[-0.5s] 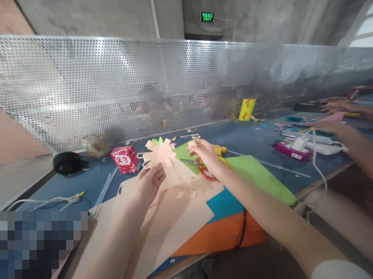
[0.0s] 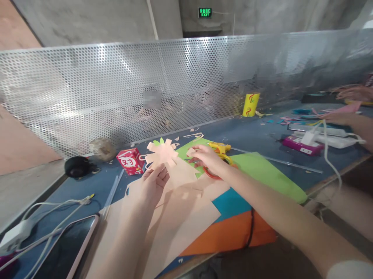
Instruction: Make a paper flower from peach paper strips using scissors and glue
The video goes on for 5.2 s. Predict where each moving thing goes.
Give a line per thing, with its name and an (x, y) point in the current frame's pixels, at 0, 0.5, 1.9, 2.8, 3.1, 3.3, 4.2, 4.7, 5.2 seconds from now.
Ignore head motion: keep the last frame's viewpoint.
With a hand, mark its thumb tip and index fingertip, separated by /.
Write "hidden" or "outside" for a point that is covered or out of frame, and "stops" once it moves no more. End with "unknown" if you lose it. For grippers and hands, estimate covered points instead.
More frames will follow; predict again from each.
peach paper flower with green leaves: (162, 153) (167, 155) (128, 156) (156, 162) (157, 178) (162, 179) (155, 181) stops
small looped peach paper strip: (191, 152) (189, 153) (188, 164) (187, 163) (187, 159) (190, 160) (194, 166) (194, 162) (192, 163)
left hand: (165, 165)/(160, 166) (168, 166)/(162, 168) (135, 164)/(129, 163) (155, 167)/(153, 170) (150, 171)/(143, 170) (163, 169)/(158, 168) (186, 176)/(185, 168) (188, 173)/(185, 162) (186, 171)/(183, 158)
right hand: (189, 155)/(191, 150) (190, 152)/(190, 152) (191, 167)/(196, 169) (187, 163)/(190, 166) (187, 159)/(189, 162) (191, 161)/(191, 163) (195, 164)/(194, 166) (195, 161)/(195, 162) (193, 161)/(194, 161)

